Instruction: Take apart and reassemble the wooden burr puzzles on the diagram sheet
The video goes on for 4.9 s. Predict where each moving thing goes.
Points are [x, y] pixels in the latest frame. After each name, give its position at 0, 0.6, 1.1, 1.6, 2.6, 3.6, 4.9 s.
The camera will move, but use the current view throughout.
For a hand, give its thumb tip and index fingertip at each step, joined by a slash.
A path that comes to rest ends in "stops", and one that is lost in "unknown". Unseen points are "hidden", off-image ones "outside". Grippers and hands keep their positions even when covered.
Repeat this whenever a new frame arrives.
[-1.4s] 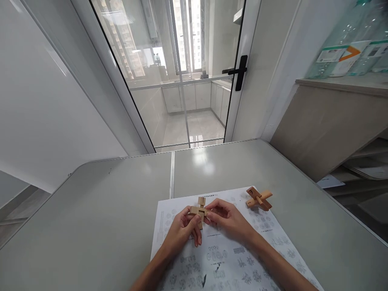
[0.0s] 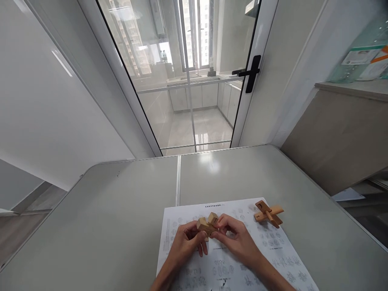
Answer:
light wooden burr puzzle: [207, 226] [202, 225] [198, 225] [203, 221] [209, 228] [207, 229] [208, 234]
left hand: [208, 231]/[208, 238] [195, 218]/[199, 231] [189, 212]/[196, 226] [196, 216]/[202, 224] [201, 222]/[204, 210] [211, 245]/[207, 214] [218, 249]/[211, 214]
right hand: [212, 232]/[218, 233] [208, 237]/[209, 227] [209, 242]/[200, 220] [223, 215]/[209, 211] [214, 238]/[208, 218] [208, 240]/[203, 224] [215, 225]/[208, 222]

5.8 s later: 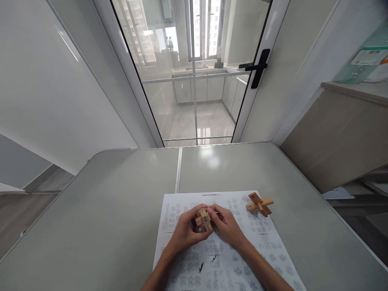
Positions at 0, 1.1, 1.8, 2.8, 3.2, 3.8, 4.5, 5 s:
light wooden burr puzzle: [204, 219] [187, 229] [240, 235] [271, 226] stops
left hand: [212, 231]/[210, 208] [192, 239]/[185, 215] [192, 241]/[189, 216] unknown
right hand: [209, 209]/[209, 220] [227, 244]/[220, 239] [250, 236]/[247, 236] [283, 231]/[286, 236] [276, 236]/[276, 237] [238, 244]/[237, 258] stops

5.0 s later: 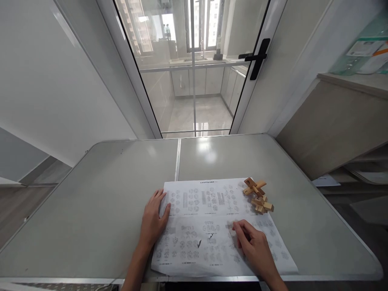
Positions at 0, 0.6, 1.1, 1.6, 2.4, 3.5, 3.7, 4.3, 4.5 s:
right hand: [235, 223]/[233, 236] [234, 223]/[233, 235] [234, 221]/[232, 234] [232, 222]/[232, 234] [232, 222]/[232, 233] [232, 222]/[231, 234] [231, 222]/[231, 234] [250, 192]/[239, 192] [255, 186]/[249, 184]

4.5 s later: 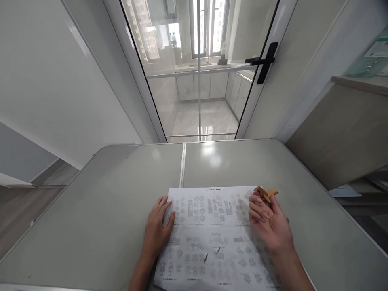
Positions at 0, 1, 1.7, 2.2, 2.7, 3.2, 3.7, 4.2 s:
brown wooden cross puzzle: [265, 194] [266, 196] [216, 246] [216, 251] [213, 246] [213, 241] [212, 240] [216, 242]
left hand: [173, 213]/[173, 202] [173, 213]/[172, 202] [207, 257]/[201, 215] [224, 266]/[223, 232] [225, 290]/[215, 222] [222, 274]/[215, 221] [223, 275]/[213, 221] [218, 271]/[214, 224]
right hand: [266, 196]/[260, 193] [265, 198]/[266, 203] [224, 245]/[244, 289] [226, 244]/[239, 288] [222, 236]/[225, 256] [220, 229]/[219, 241] [222, 228]/[218, 233] [228, 227]/[223, 233]

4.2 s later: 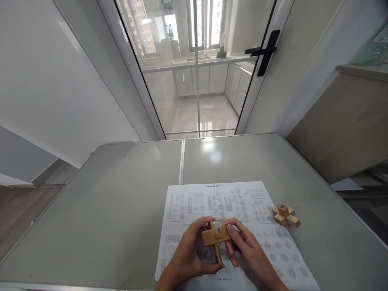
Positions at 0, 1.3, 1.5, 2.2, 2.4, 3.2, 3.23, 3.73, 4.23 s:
left hand: [218, 267]/[214, 221] [217, 258]/[209, 215] [217, 258]/[209, 215] [223, 268]/[214, 219] [220, 261]/[207, 216] [212, 236]/[213, 223] [212, 236]/[213, 223] [211, 237]/[214, 227] [182, 222]/[187, 221]
right hand: [228, 224]/[223, 230] [240, 226]/[239, 220] [241, 228]/[240, 221] [218, 251]/[220, 264] [219, 251]/[220, 266] [218, 256]/[226, 274] [218, 257]/[226, 274] [218, 259]/[228, 277] [251, 245]/[250, 250]

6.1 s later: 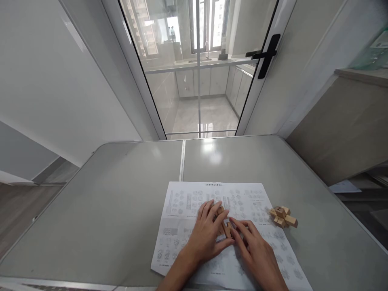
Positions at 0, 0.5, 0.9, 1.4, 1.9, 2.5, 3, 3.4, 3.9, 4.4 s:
light wooden burr puzzle: [283, 217] [283, 217] [283, 217] [282, 216] [239, 233] [228, 243] [223, 250] [226, 260] [210, 239] [217, 240]
notched brown wooden slat: [224, 224] [192, 199] [181, 194] [181, 196] [177, 196] stops
notched brown wooden slat: [229, 221] [196, 198] [186, 192] [185, 191] stops
notched brown wooden slat: [198, 215] [187, 200] [176, 196] [176, 200] [173, 203] stops
left hand: [234, 243]/[230, 212] [198, 203]/[194, 189] [188, 195]/[182, 184] [187, 200]/[187, 189] [237, 262]/[228, 212] [239, 278]/[228, 229] [232, 282]/[225, 238] [233, 289]/[232, 256] [216, 265]/[210, 232] [225, 271]/[216, 230]
right hand: [235, 231]/[229, 220] [239, 234]/[233, 232] [253, 234]/[251, 223] [285, 220]/[289, 219] [249, 237]/[245, 232] [241, 246]/[238, 242] [236, 253]/[230, 245] [228, 281]/[222, 235] [240, 250]/[242, 222] [235, 247]/[234, 224]

